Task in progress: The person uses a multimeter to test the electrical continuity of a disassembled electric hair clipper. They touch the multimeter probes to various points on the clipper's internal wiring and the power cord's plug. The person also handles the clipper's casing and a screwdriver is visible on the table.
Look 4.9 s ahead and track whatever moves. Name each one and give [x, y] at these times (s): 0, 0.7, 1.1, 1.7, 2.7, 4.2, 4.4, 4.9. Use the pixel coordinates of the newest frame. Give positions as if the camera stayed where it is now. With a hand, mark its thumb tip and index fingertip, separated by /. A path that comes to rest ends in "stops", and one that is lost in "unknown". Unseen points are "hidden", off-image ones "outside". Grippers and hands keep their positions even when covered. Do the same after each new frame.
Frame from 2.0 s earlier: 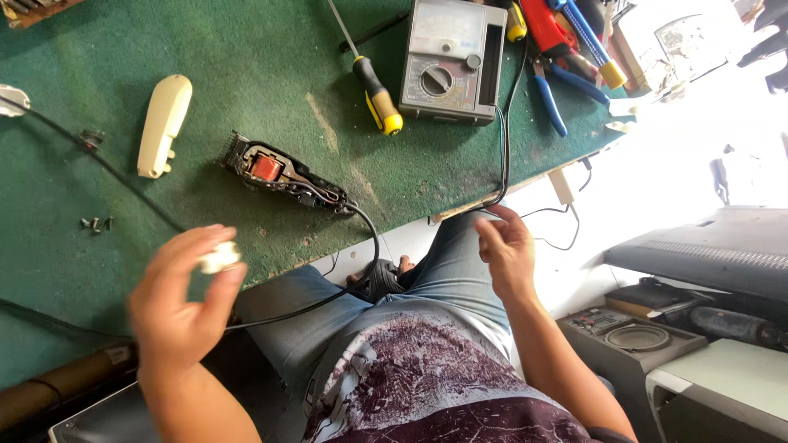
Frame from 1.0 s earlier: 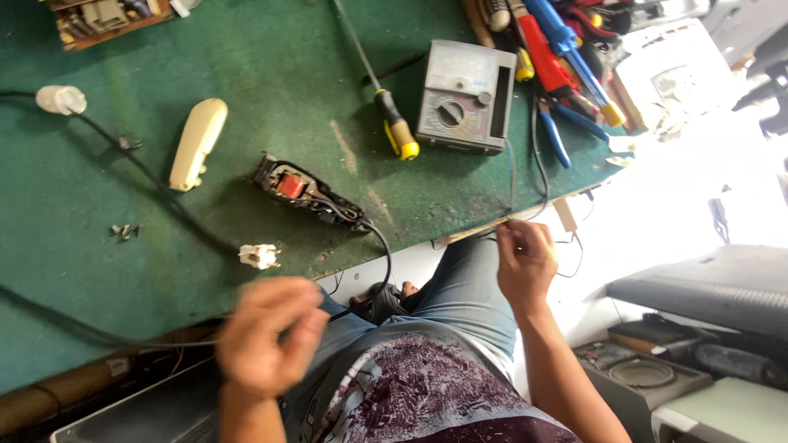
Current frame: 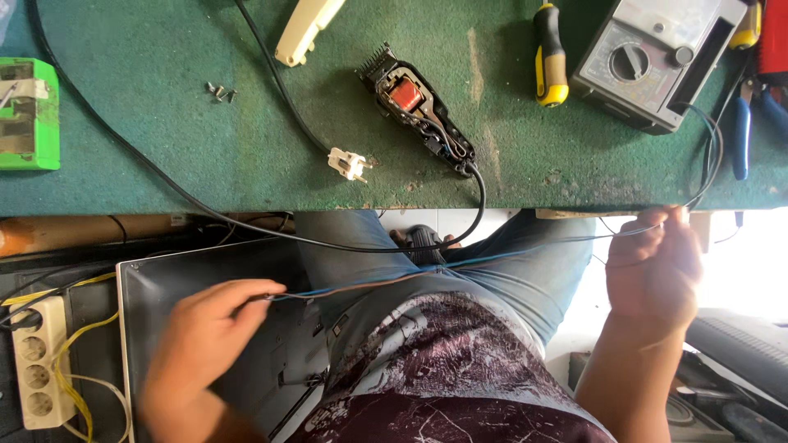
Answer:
white two-pin plug on black cord: [348, 164] [348, 164] [348, 164] [348, 164] [377, 163] [407, 175] stops
red multimeter probe: hidden hidden [429, 288] hidden [473, 220] [437, 215] stops
black multimeter probe: hidden hidden [455, 269] [452, 266] hidden [529, 165] [502, 163] [478, 165]
left hand: [264, 302]/[279, 287] [451, 298]/[451, 286] [405, 295]/[403, 283] [440, 311]/[436, 297] [391, 187]/[393, 174] [418, 198]/[421, 193] stops
right hand: [676, 218]/[675, 212] [461, 302]/[477, 289] [476, 282]/[465, 260] [481, 274]/[467, 256] [460, 235]/[484, 193] [499, 159]/[494, 130] [461, 150]/[461, 133] [450, 154]/[452, 147]

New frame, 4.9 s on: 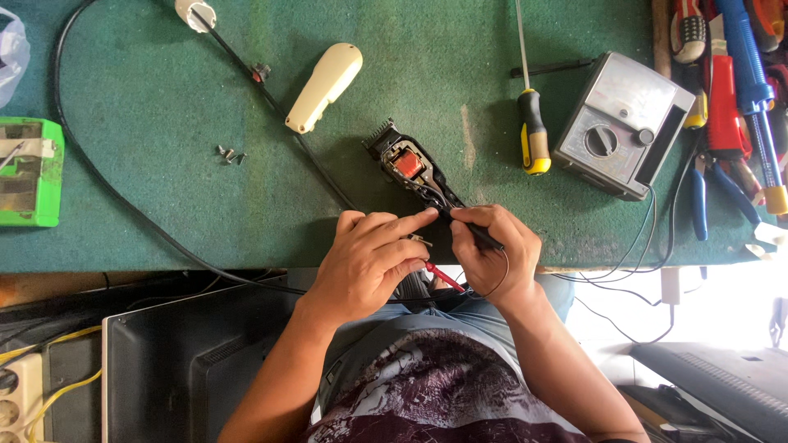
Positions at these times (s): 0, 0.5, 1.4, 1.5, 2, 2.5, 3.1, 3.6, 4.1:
black multimeter probe: [478, 233] [480, 231] [496, 262] [490, 263] [463, 271] [464, 271] [480, 277] [479, 247] [475, 244]
right hand: [452, 222]/[454, 215] [456, 220]/[456, 215] [472, 249]/[465, 244] [454, 270]/[455, 260] [437, 278]/[443, 270] [440, 279]/[445, 272] [453, 270]/[453, 257] [458, 233]/[458, 225] [461, 228]/[458, 223]

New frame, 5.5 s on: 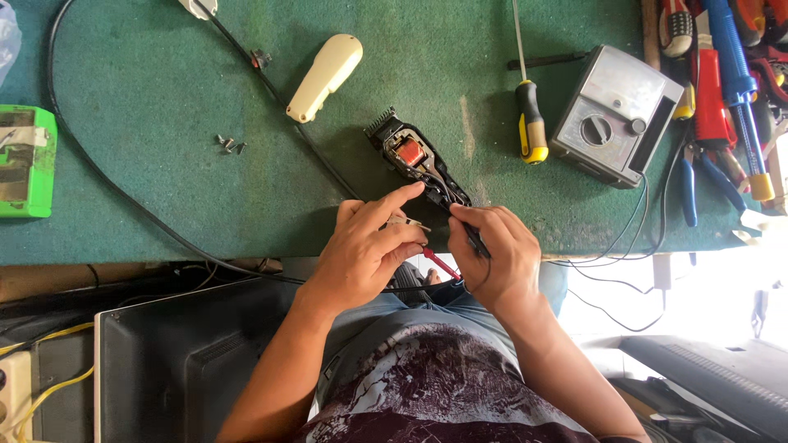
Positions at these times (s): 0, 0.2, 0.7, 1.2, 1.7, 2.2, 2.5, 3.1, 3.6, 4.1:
white two-pin plug on black cord: [404, 223] [406, 220] [408, 226] [403, 232] [404, 237] [396, 237] [395, 241] stops
red multimeter probe: [441, 263] [443, 260] [440, 262] [447, 240] [428, 239] [423, 244] [423, 247] [428, 255] [426, 255] [434, 256]
black multimeter probe: [473, 236] [472, 236] [486, 253] [472, 266] [450, 261] [449, 258] [448, 260] [457, 204] [433, 186] [440, 185]
left hand: [424, 245]/[426, 240] [426, 244]/[427, 241] [422, 245]/[423, 241] [413, 246]/[415, 232] [412, 253]/[400, 219] [411, 256]/[393, 213] [412, 259]/[401, 224] [414, 258]/[405, 229] stops
right hand: [451, 219]/[452, 213] [448, 218]/[451, 215] [459, 235]/[455, 224] [442, 254]/[448, 245] [425, 250]/[430, 245] [421, 253]/[427, 237] [420, 256]/[428, 236] [437, 194]/[436, 183] [411, 179]/[408, 169] [420, 182]/[417, 168]

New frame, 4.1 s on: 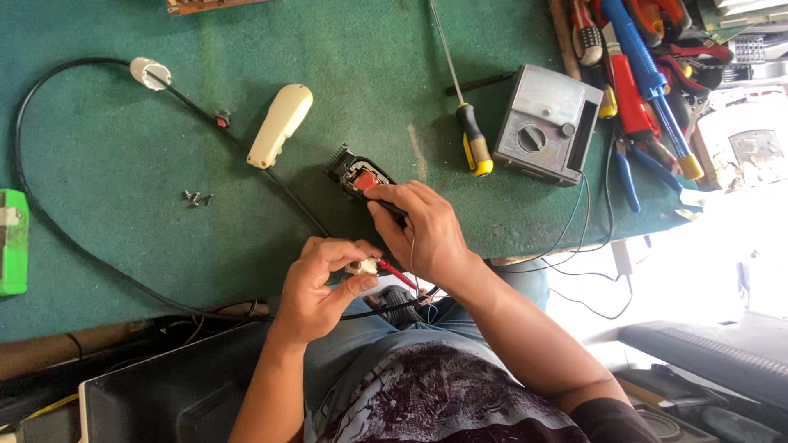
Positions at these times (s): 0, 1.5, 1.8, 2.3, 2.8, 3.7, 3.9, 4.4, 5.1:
red multimeter probe: [398, 274] [384, 271] [385, 281] [385, 287] stops
black multimeter probe: [392, 208] [404, 267] [403, 228] [401, 169] [389, 168] [388, 167] [389, 167] [390, 164] [457, 228]
left hand: [378, 281]/[367, 256] [371, 267]/[370, 259] [365, 271]/[367, 265] [360, 275]/[362, 269] [363, 275]/[365, 267] [365, 278]/[368, 270] stops
right hand: [373, 207]/[368, 195] [380, 279]/[387, 271] [393, 274]/[394, 255] [383, 178]/[380, 171] [365, 184]/[359, 176] [367, 182]/[360, 174] [366, 184]/[363, 176] [369, 179]/[365, 176] [434, 225]/[432, 218]

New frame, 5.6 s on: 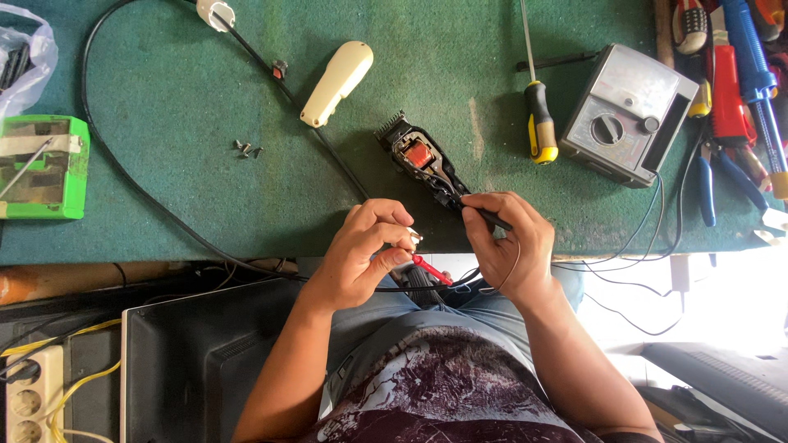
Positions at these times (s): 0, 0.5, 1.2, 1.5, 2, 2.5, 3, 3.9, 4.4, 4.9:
black multimeter probe: [488, 217] [490, 215] [490, 215] [490, 215] [522, 222] [512, 233] [489, 221] [495, 221] [488, 232] [483, 233]
right hand: [469, 206]/[467, 202] [468, 207]/[466, 202] [470, 205]/[467, 202] [472, 205]/[468, 202] [503, 210]/[502, 205] [490, 220]/[493, 217] [468, 210]/[468, 206] [476, 210]/[471, 204] [470, 218]/[466, 214] [465, 219]/[461, 213]

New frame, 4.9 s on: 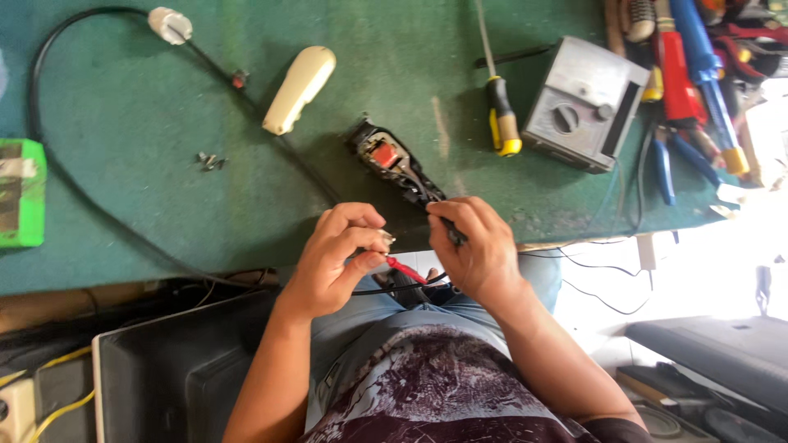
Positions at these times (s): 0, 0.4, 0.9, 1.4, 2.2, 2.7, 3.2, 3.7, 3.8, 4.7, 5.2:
black multimeter probe: [449, 228] [460, 240] [456, 230] [480, 218] [451, 221] [449, 219] [451, 220] [449, 218] [453, 220] [452, 228] [449, 227]
right hand: [431, 215]/[427, 209] [436, 228]/[432, 222] [437, 218]/[434, 213] [459, 204]/[454, 194] [431, 210]/[428, 205] [430, 210]/[425, 202] [431, 210]/[426, 204] [435, 209]/[428, 201] [434, 212]/[430, 203] [433, 214]/[428, 208] [432, 216]/[425, 211]

